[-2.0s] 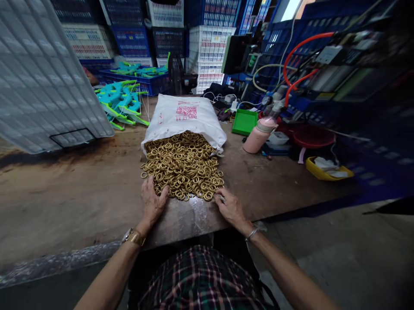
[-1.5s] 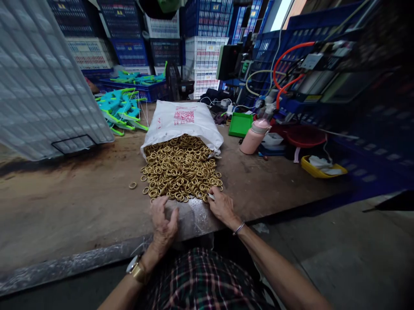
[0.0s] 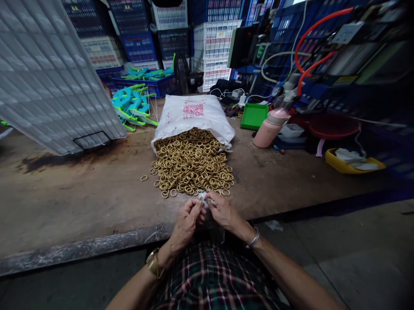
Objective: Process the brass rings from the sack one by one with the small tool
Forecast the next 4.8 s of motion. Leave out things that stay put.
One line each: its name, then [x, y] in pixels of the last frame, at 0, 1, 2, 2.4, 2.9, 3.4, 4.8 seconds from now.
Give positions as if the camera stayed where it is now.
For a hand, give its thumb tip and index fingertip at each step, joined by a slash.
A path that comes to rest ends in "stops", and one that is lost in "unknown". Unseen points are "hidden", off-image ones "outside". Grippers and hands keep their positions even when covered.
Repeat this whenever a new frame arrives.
small knife with white handle: [210, 201] [203, 208] [220, 194] [215, 193] [210, 196] [208, 199] [208, 201]
brass ring: hidden hidden hidden [207, 199] [201, 204] [198, 206] [201, 211]
left hand: [202, 203]/[203, 208] [200, 205]/[199, 212] [194, 204]/[194, 210] [203, 204]/[202, 200] [202, 204]/[203, 207] [198, 204]/[199, 213] [197, 212]/[201, 224]
right hand: [209, 202]/[205, 204] [207, 210]/[202, 206] [220, 195]/[218, 193] [208, 194]/[210, 197] [201, 196]/[204, 204] [199, 198]/[202, 207] [212, 203]/[208, 199]

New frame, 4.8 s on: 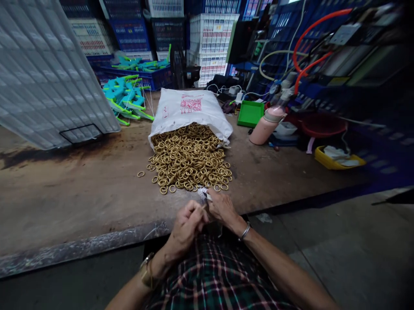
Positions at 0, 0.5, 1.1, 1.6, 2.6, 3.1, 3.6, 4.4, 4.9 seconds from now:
small knife with white handle: [208, 196] [225, 190] [223, 190] [210, 192] [203, 196] [204, 196] [200, 201] [218, 187] [219, 190]
brass ring: [204, 207] [187, 219] hidden hidden hidden hidden hidden hidden hidden
brass ring: hidden hidden [216, 190] [197, 196] [195, 201] [195, 201] [194, 201] [193, 204] hidden
left hand: [201, 208]/[204, 219] [192, 202]/[192, 205] [203, 198]/[204, 199] [197, 197]/[195, 203] [194, 200]/[196, 209] [195, 201]/[196, 209] [194, 200]/[194, 206] [192, 204]/[195, 212] [189, 201]/[191, 201]
right hand: [211, 199]/[207, 195] [227, 191]/[225, 189] [213, 189]/[215, 195] [201, 194]/[201, 194] [195, 195]/[198, 203] [195, 195]/[196, 203] [202, 202]/[197, 205] [219, 190]/[216, 187] [219, 190]/[219, 185]

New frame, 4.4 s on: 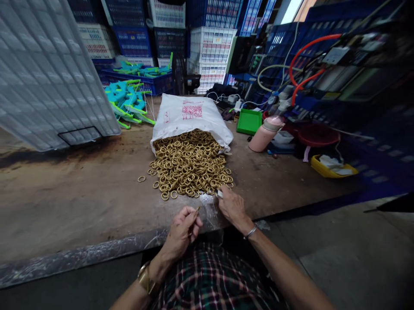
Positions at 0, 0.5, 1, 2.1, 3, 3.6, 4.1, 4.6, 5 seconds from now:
small knife with white handle: [219, 194] [220, 197] [211, 194] [203, 205] [199, 213] [196, 199] [192, 196] [200, 199] [199, 200]
brass ring: hidden hidden [204, 201] [196, 211] [196, 210] hidden hidden hidden hidden
left hand: [196, 211]/[198, 220] [192, 208]/[194, 207] [196, 204]/[195, 201] [199, 211]/[198, 217] [196, 207]/[195, 217] [191, 210]/[192, 217] [185, 208]/[186, 211] [187, 202]/[186, 199] [191, 205]/[190, 207]
right hand: [220, 197]/[218, 193] [221, 197]/[220, 192] [203, 197]/[204, 201] [196, 207]/[200, 212] [204, 214]/[198, 214] [198, 201]/[192, 193] [196, 198]/[191, 194] [192, 200]/[194, 205] [191, 200]/[194, 206]

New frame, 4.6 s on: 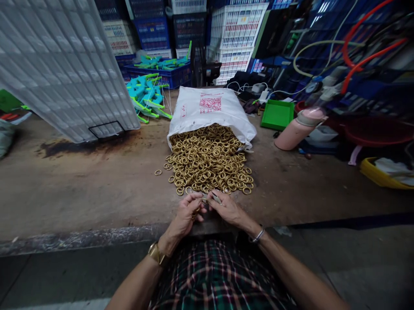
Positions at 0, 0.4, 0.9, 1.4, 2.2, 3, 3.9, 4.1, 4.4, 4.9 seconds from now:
small knife with white handle: [216, 198] [215, 199] [215, 198] [208, 207] [195, 198] [192, 199] [203, 199] [202, 199] [205, 199] [199, 208]
left hand: [202, 200]/[202, 197] [206, 203]/[205, 205] [206, 204]/[207, 209] [202, 203]/[202, 208] [193, 208]/[194, 219] [181, 205]/[178, 211] [194, 205]/[197, 210] [194, 205]/[195, 211] [193, 206]/[194, 212] [193, 207]/[192, 214]
right hand: [207, 198]/[209, 204] [207, 198]/[209, 205] [207, 198]/[207, 205] [211, 210]/[205, 210] [200, 201]/[195, 195] [195, 201]/[192, 196] [195, 199]/[198, 206] [195, 199]/[198, 206] [198, 199]/[199, 206] [204, 214]/[196, 210]

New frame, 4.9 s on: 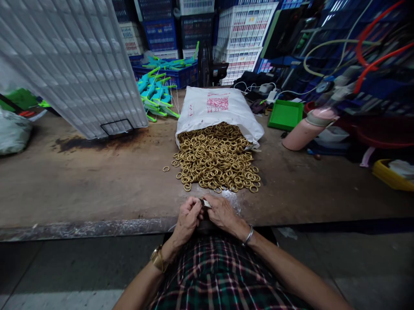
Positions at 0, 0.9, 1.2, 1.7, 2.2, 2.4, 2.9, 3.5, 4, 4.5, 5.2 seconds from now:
small knife with white handle: [206, 203] [187, 193] [188, 194] [205, 206] [228, 192] [232, 192] [229, 192] [226, 196] [222, 201] stops
brass ring: hidden hidden hidden hidden hidden hidden [218, 197] [216, 203] [215, 208] stops
left hand: [202, 201]/[201, 208] [158, 181]/[159, 186] [154, 164]/[153, 168] [173, 151]/[175, 153] [175, 159]/[174, 163] [181, 176]/[180, 179] [210, 196]/[209, 194] [214, 200]/[215, 208] [217, 208]/[216, 211] [216, 213]/[216, 216] [216, 212]/[216, 215]
right hand: [212, 209]/[204, 205] [192, 196]/[188, 188] [196, 193]/[191, 191] [214, 208]/[204, 203] [221, 189]/[220, 194] [223, 190]/[224, 196] [221, 194]/[224, 200] [219, 198]/[222, 204] [214, 202]/[217, 207] [215, 205]/[219, 212] [218, 201]/[218, 207]

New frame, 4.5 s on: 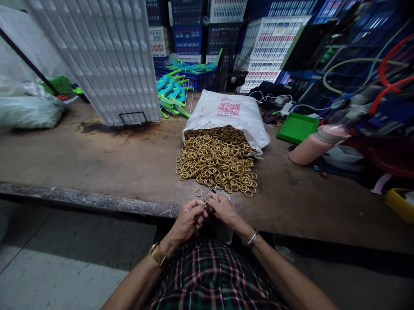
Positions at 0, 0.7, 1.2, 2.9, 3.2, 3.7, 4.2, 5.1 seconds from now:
small knife with white handle: [215, 197] [216, 195] [207, 207] [226, 194] [229, 196] [223, 200] [222, 197] [211, 205]
brass ring: [199, 193] [199, 193] [199, 193] [218, 198] [220, 203] [214, 205] [212, 203] [209, 201]
right hand: [206, 198]/[208, 205] [210, 196]/[209, 201] [212, 212]/[205, 211] [219, 192]/[215, 195] [221, 197]/[221, 201] [216, 200]/[216, 205] [212, 198]/[214, 202] [216, 212]/[210, 211]

